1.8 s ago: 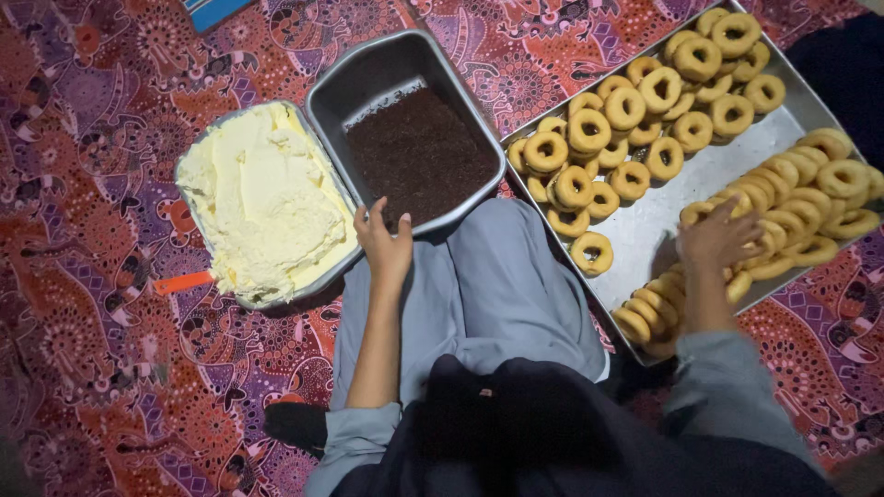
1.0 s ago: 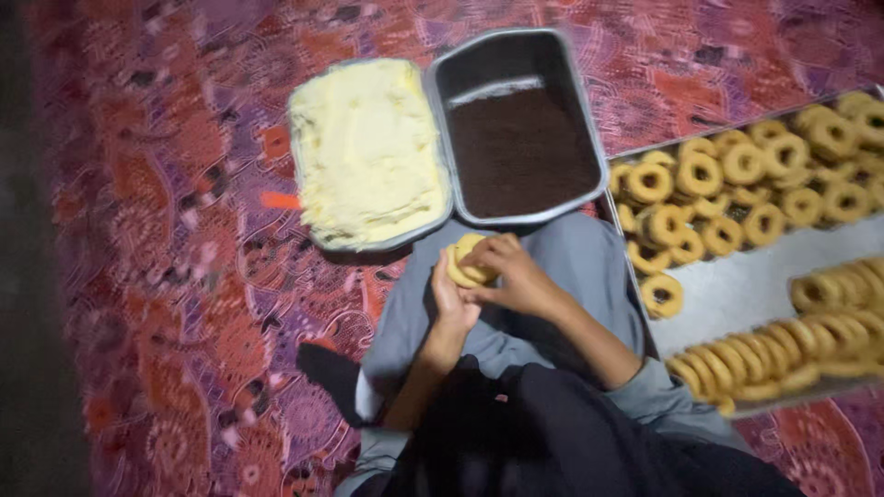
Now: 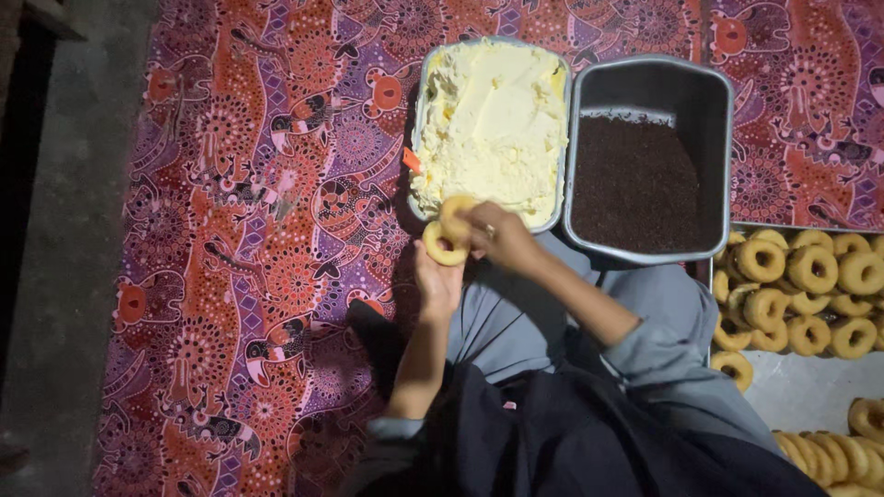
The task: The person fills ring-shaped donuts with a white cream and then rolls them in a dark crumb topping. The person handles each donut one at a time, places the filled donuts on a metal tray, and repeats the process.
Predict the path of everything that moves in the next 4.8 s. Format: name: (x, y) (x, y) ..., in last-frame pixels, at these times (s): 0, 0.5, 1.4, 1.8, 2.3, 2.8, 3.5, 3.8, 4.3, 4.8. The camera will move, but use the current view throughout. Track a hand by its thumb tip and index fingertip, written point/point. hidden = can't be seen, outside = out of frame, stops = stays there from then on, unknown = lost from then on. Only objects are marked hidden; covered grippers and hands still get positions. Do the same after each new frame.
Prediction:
ring donut: (443, 244) (454, 244) (625, 217) (652, 219) (784, 399) hidden hidden hidden hidden hidden
ring donut: (460, 218) (488, 228) (686, 222) (665, 208) (800, 393) (770, 386) stops
ring donut: hidden hidden hidden hidden outside outside (613, 282) (482, 256) (436, 248) (445, 249)
ring donut: hidden hidden hidden hidden hidden outside (619, 267) (500, 226) (446, 231) (451, 221)
left hand: (415, 242)/(441, 224) (428, 242)/(450, 223) (624, 221)/(621, 218) (631, 209)/(651, 200) (622, 229)/(616, 213) (629, 234)/(624, 215) (576, 259)/(600, 254) (458, 255)/(472, 235) (415, 242)/(433, 224) (419, 244)/(437, 226)
right hand: (469, 230)/(464, 215) (489, 257)/(480, 241) (697, 219)/(689, 207) (693, 212)/(721, 193) (803, 391)/(804, 386) (876, 416)/outside (628, 261)/(645, 246) (506, 252)/(509, 229) (456, 259)/(449, 243) (466, 232)/(462, 223)

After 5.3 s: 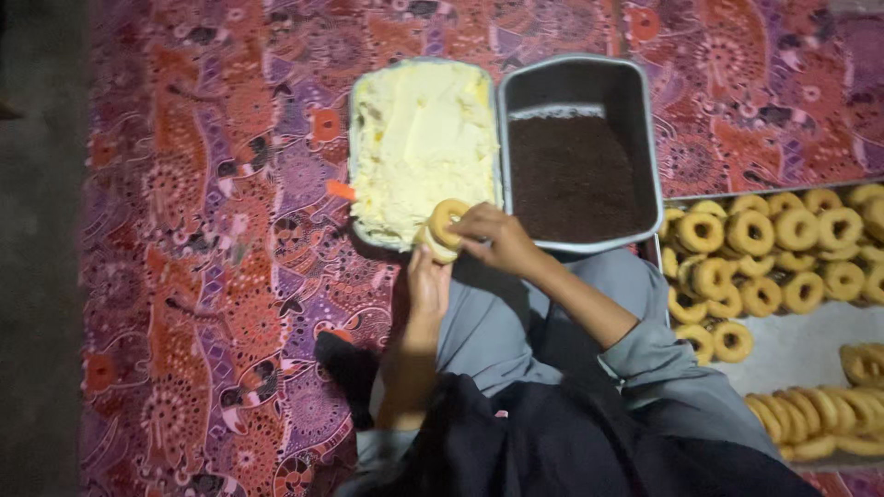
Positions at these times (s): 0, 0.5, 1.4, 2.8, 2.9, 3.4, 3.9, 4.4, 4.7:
ring donut: (437, 244) (576, 168) (729, 255) hidden hidden hidden hidden hidden hidden
ring donut: (450, 222) (609, 196) (728, 244) (761, 330) stops
ring donut: hidden hidden hidden (626, 294) (577, 304) (423, 292) (394, 263) (380, 249) (405, 251)
ring donut: hidden hidden hidden (643, 297) (590, 306) (439, 289) (406, 187) (443, 163) (480, 160)
left hand: (424, 244)/(432, 226) (570, 187)/(565, 177) (580, 210)/(569, 185) (599, 280)/(613, 270) (572, 272)/(589, 266) (403, 284)/(423, 267) (365, 269)/(387, 253) (399, 252)/(386, 252) (427, 253)/(410, 251)
right hand: (465, 241)/(457, 226) (621, 199)/(617, 190) (725, 258)/(735, 251) (651, 299)/(669, 281) (600, 304)/(607, 287) (443, 308)/(441, 294) (414, 212)/(405, 194) (455, 181)/(454, 152) (488, 180)/(491, 151)

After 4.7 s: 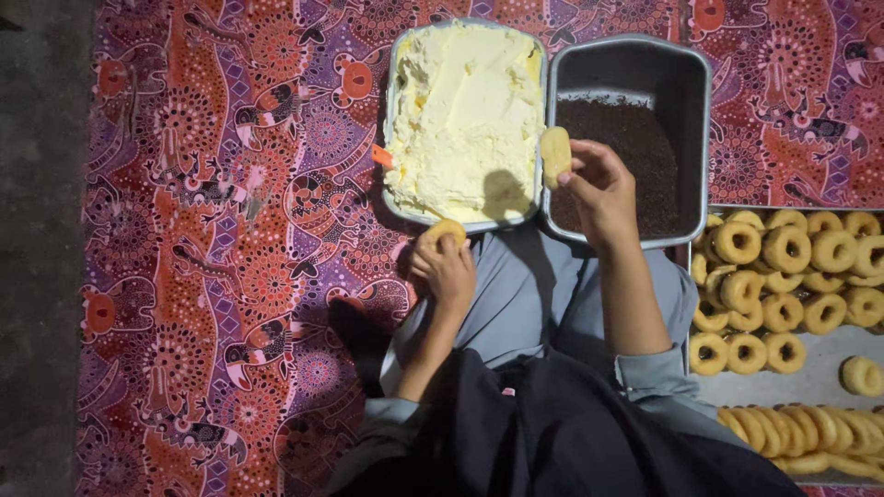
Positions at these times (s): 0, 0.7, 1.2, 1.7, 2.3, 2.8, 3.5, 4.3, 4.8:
ring donut: (445, 236) (449, 245) (454, 241) (495, 235) (608, 213) (626, 205) (837, 384) hidden hidden
ring donut: (555, 156) (481, 195) (461, 211) (520, 239) (653, 214) (627, 194) (837, 375) (799, 365) (799, 365)
ring donut: (862, 376) (862, 376) (862, 376) (862, 376) (862, 376) (862, 376) (862, 376) outside (747, 319)
left hand: (468, 241)/(450, 237) (417, 245)/(442, 224) (429, 245)/(445, 221) (491, 241)/(497, 220) (606, 220)/(604, 220) (598, 202)/(610, 187) (639, 234)/(638, 198) (645, 231)/(640, 201) (723, 297)/(733, 300)
right hand: (560, 178)/(569, 147) (488, 216)/(482, 197) (484, 228)/(474, 210) (539, 258)/(535, 242) (685, 214)/(679, 206) (673, 204)/(696, 178) (848, 375)/(856, 381) outside (759, 348)/(777, 331)

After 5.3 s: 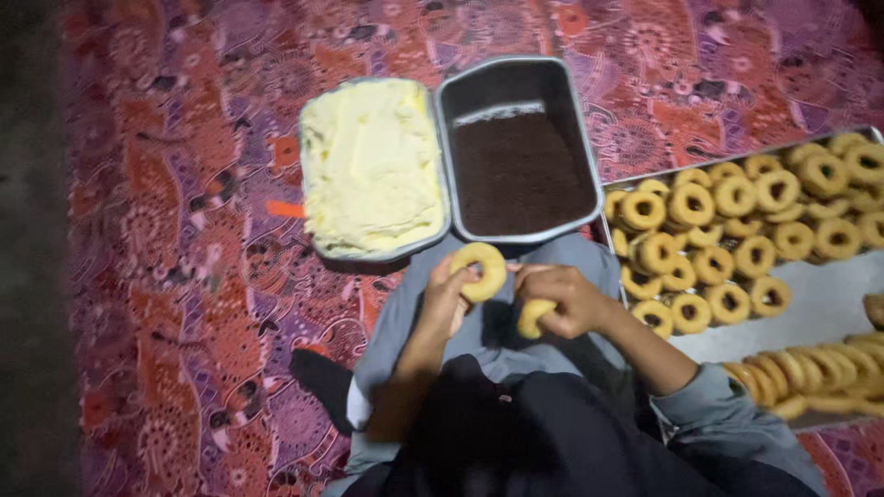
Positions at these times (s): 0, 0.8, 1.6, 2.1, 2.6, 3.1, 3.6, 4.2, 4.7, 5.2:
ring donut: (478, 272) (349, 266) (357, 252) (435, 226) (513, 188) (523, 187) (824, 280) hidden hidden hidden
ring donut: (536, 316) (345, 221) (357, 216) (469, 184) (555, 181) (527, 175) (830, 271) (798, 278) stops
ring donut: hidden hidden hidden hidden hidden hidden hidden hidden (869, 296) (560, 262)
ring donut: hidden hidden hidden hidden hidden hidden outside outside outside (584, 274)
left hand: (472, 271)/(475, 254) (318, 271)/(340, 249) (337, 264)/(347, 243) (416, 230)/(427, 214) (512, 192)/(507, 196) (506, 181)/(521, 175) (504, 193)/(497, 181) (536, 190)/(529, 176) (529, 197)/(521, 183) (555, 238)/(573, 231)
right hand: (539, 309)/(527, 305) (347, 235)/(342, 220) (365, 226)/(354, 214) (469, 191)/(475, 186) (574, 181)/(561, 171) (544, 173)/(551, 160) (841, 273)/(840, 276) outside (883, 297)/outside (587, 277)/(588, 252)

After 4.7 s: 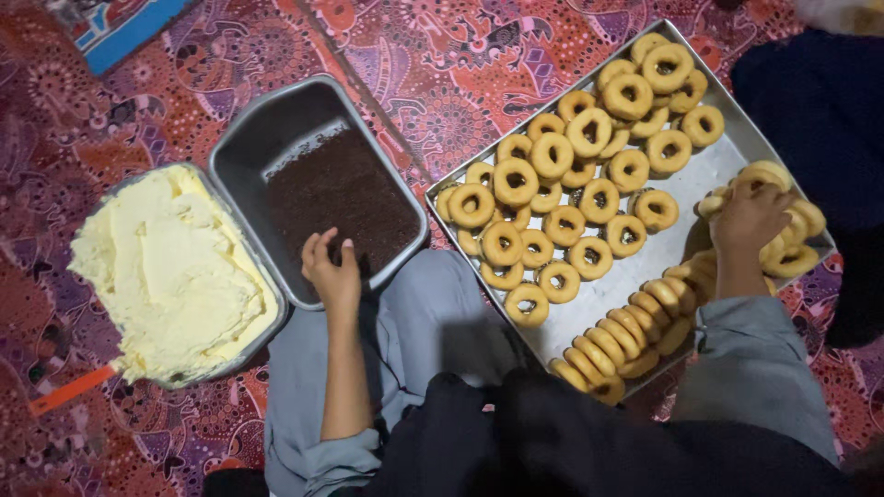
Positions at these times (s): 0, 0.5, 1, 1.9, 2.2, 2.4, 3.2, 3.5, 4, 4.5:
ring donut: (714, 206) (383, 318) (263, 408) (210, 394) (210, 389) (211, 387) (318, 236) (329, 233) (301, 256) (631, 198)
ring donut: (760, 182) (375, 354) (191, 434) (123, 411) (134, 384) (137, 395) (357, 218) (364, 223) (295, 245) (633, 188)
left hand: (347, 245)/(333, 233) (373, 292)/(393, 272) (228, 404)/(233, 383) (180, 403)/(191, 377) (182, 404)/(196, 375) (188, 403)/(195, 377) (325, 249)/(316, 238) (318, 238)/(323, 234) (300, 256)/(304, 237) (323, 254)/(291, 235)
right hand: (725, 202)/(743, 189) (409, 328)/(395, 308) (228, 429)/(218, 407) (176, 407)/(156, 404) (181, 376)/(160, 372) (185, 396)/(162, 392) (379, 210)/(374, 202) (387, 216)/(378, 204) (299, 243)/(301, 217) (643, 197)/(645, 192)

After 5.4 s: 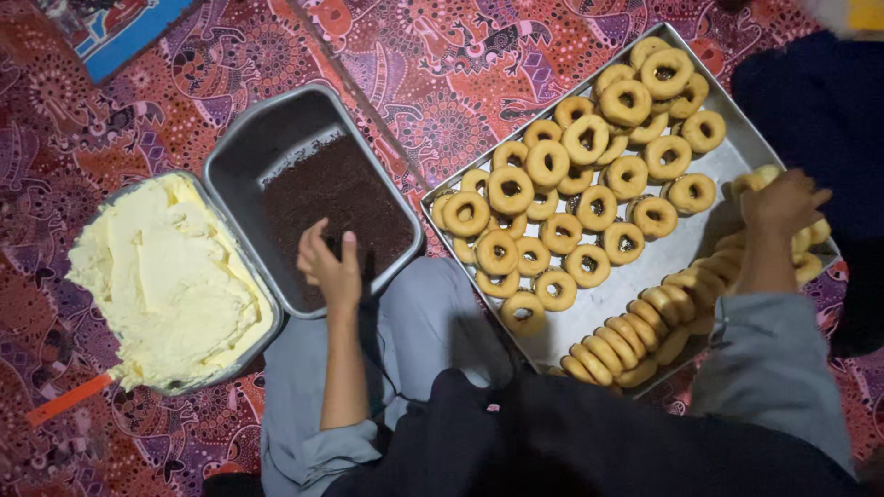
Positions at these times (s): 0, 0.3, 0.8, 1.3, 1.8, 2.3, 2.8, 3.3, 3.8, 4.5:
ring donut: (747, 186) (480, 258) (252, 404) (235, 408) (226, 381) (211, 398) (237, 360) (337, 250) (309, 260) (748, 197)
ring donut: (767, 179) (495, 248) (235, 406) (199, 381) (169, 357) (160, 412) (236, 305) (371, 230) (310, 247) (754, 186)
left hand: (349, 235)/(323, 225) (420, 279)/(434, 253) (234, 379)/(254, 354) (206, 421)/(226, 396) (204, 398)/(215, 373) (192, 404)/(201, 375) (211, 376)/(226, 347) (343, 262)/(338, 256) (316, 252)/(324, 235) (317, 254)/(298, 241)
right hand: (739, 190)/(787, 174) (483, 263)/(496, 229) (247, 401)/(239, 396) (220, 399)/(199, 398) (182, 380)/(171, 367) (180, 414)/(168, 408) (246, 319)/(251, 311) (388, 221)/(377, 215) (300, 265)/(286, 246) (763, 180)/(759, 174)

